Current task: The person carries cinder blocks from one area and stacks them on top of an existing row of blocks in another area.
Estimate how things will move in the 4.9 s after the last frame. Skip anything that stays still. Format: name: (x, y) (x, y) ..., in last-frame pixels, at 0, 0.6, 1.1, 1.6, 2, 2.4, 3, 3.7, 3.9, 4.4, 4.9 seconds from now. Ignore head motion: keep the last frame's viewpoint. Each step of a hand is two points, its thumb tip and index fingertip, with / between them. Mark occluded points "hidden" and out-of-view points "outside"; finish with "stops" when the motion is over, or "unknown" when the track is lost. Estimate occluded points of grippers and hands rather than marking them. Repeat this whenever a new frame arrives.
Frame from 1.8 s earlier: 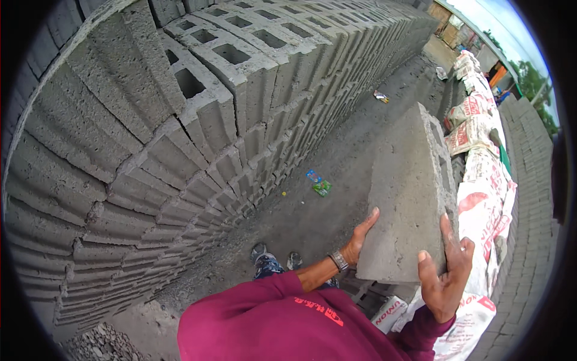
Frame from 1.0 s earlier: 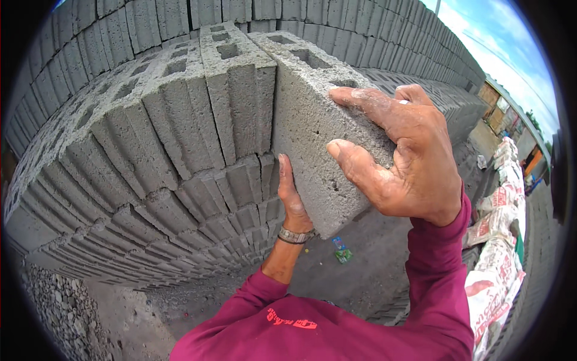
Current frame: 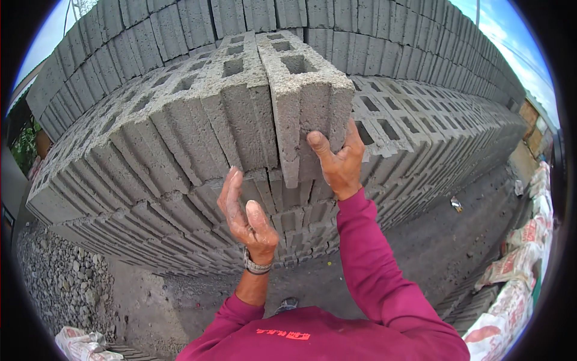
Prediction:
gray three-hole cinder block: (302, 95) (306, 100) (291, 88) hidden hidden hidden hidden hidden hidden hidden hidden
left hand: (250, 201)/(241, 174) (228, 210)/(214, 189) (219, 308)/(219, 310) (135, 287)/(150, 274) (89, 325)/(94, 319) (104, 317)/(108, 318) (93, 294)/(95, 295) (79, 224)/(80, 226) (82, 216)/(83, 217) (86, 178)/(87, 179) (97, 154)/(98, 156)
right hand: (312, 137)/(330, 112) (301, 116)/(329, 90) (275, 258)/(277, 248) (144, 285)/(145, 281) (192, 284)/(198, 278) (125, 285)/(129, 283) (96, 238)/(100, 238) (104, 197)/(107, 199) (102, 177)/(105, 178) (104, 162)/(106, 164) (113, 135)/(114, 137)

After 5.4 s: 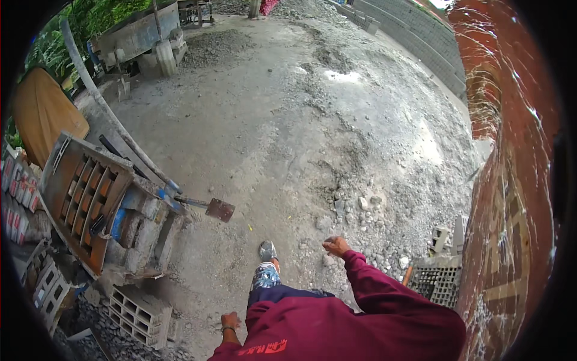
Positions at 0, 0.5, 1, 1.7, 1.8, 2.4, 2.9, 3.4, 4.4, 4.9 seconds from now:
left hand: (233, 312)/(236, 315) (223, 158)/(224, 163) (188, 170)/(192, 176) (134, 133)/(133, 134) (127, 124)/(127, 126) (105, 116)/(106, 117) (84, 100)/(85, 101) (80, 81)/(80, 84) (72, 92)/(72, 94) (69, 86)/(69, 87)
right hand: (321, 244)/(324, 243) (331, 217)/(333, 218) (258, 96)/(260, 100) (184, 85)/(187, 88) (179, 83)/(183, 86) (119, 78)/(121, 79) (120, 74)/(122, 74) (107, 75)/(109, 76) (94, 72)/(95, 72) (82, 65)/(83, 66)

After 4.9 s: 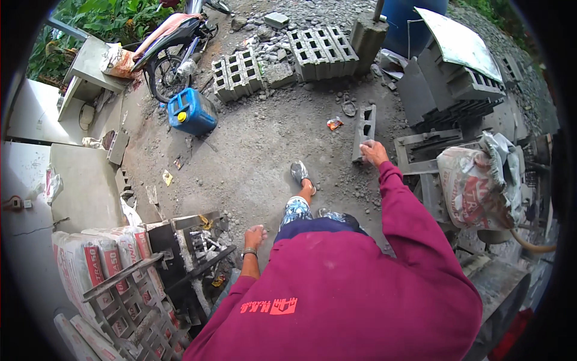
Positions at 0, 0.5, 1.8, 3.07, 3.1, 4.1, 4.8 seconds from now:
gray three-hole cinder block: (304, 56) (304, 56) (297, 57) (309, 183) (313, 184) (359, 228) (352, 299)
gray three-hole cinder block: (318, 54) (318, 54) (318, 54) (316, 56) (314, 57) (252, 240) (271, 321)
left hand: (261, 226)/(263, 227) (250, 131)/(251, 134) (297, 57)/(298, 56) (327, 175)/(324, 178) (331, 177)/(328, 180) (358, 215)/(358, 215) (348, 303)/(349, 299)
right hand: (362, 147)/(362, 147) (360, 125)/(363, 130) (329, 64)/(332, 66) (311, 41)/(312, 40) (313, 45)/(312, 43) (254, 230)/(249, 237) (273, 321)/(271, 319)

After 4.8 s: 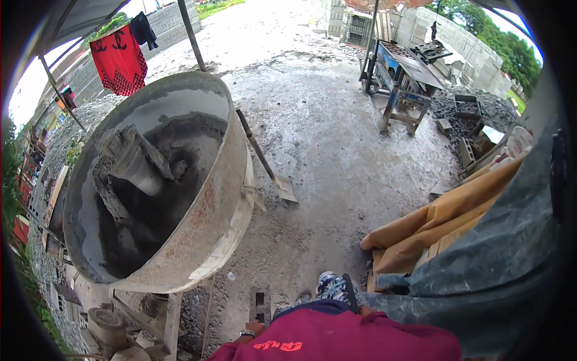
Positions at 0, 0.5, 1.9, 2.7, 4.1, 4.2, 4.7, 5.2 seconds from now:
gray three-hole cinder block: (260, 309) (277, 227) (295, 85) (302, 53) (361, 40) (366, 40) (385, 51) (398, 52)
gray three-hole cinder block: (359, 296) (365, 225) (347, 92) (342, 62) hidden hidden (400, 63) (417, 70)
left hand: (260, 330)/(259, 329) (282, 247)/(280, 246) (297, 87)/(296, 89) (303, 53)/(302, 55) (356, 36)/(356, 36) (361, 37)/(362, 38) (382, 49)/(381, 50) (396, 51)/(395, 51)
right hand: (352, 316)/(355, 309) (366, 236)/(367, 236) (346, 89)/(348, 92) (341, 59)/(341, 61) (361, 57)/(362, 60) (367, 57)/(367, 60) (395, 56)/(399, 61) (413, 64)/(414, 68)

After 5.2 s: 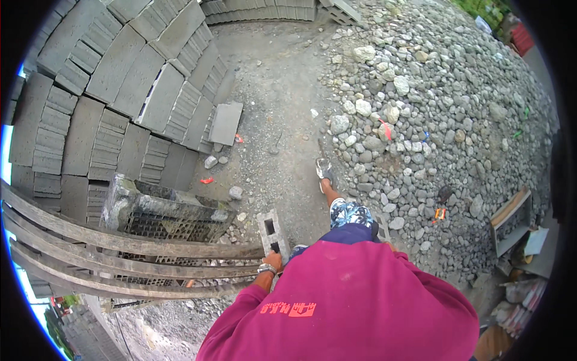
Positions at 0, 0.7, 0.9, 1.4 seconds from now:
gray three-hole cinder block: (273, 237) (251, 122) (248, 94) (242, 52)
gray three-hole cinder block: (385, 230) (333, 72) (326, 45) hidden
left hand: (279, 261)/(277, 259) (264, 131)/(264, 134) (260, 103)/(259, 104) (253, 55)/(252, 57)
right hand: (374, 247)/(379, 240) (340, 86)/(341, 79) (330, 54)/(332, 52) (315, 33)/(316, 35)

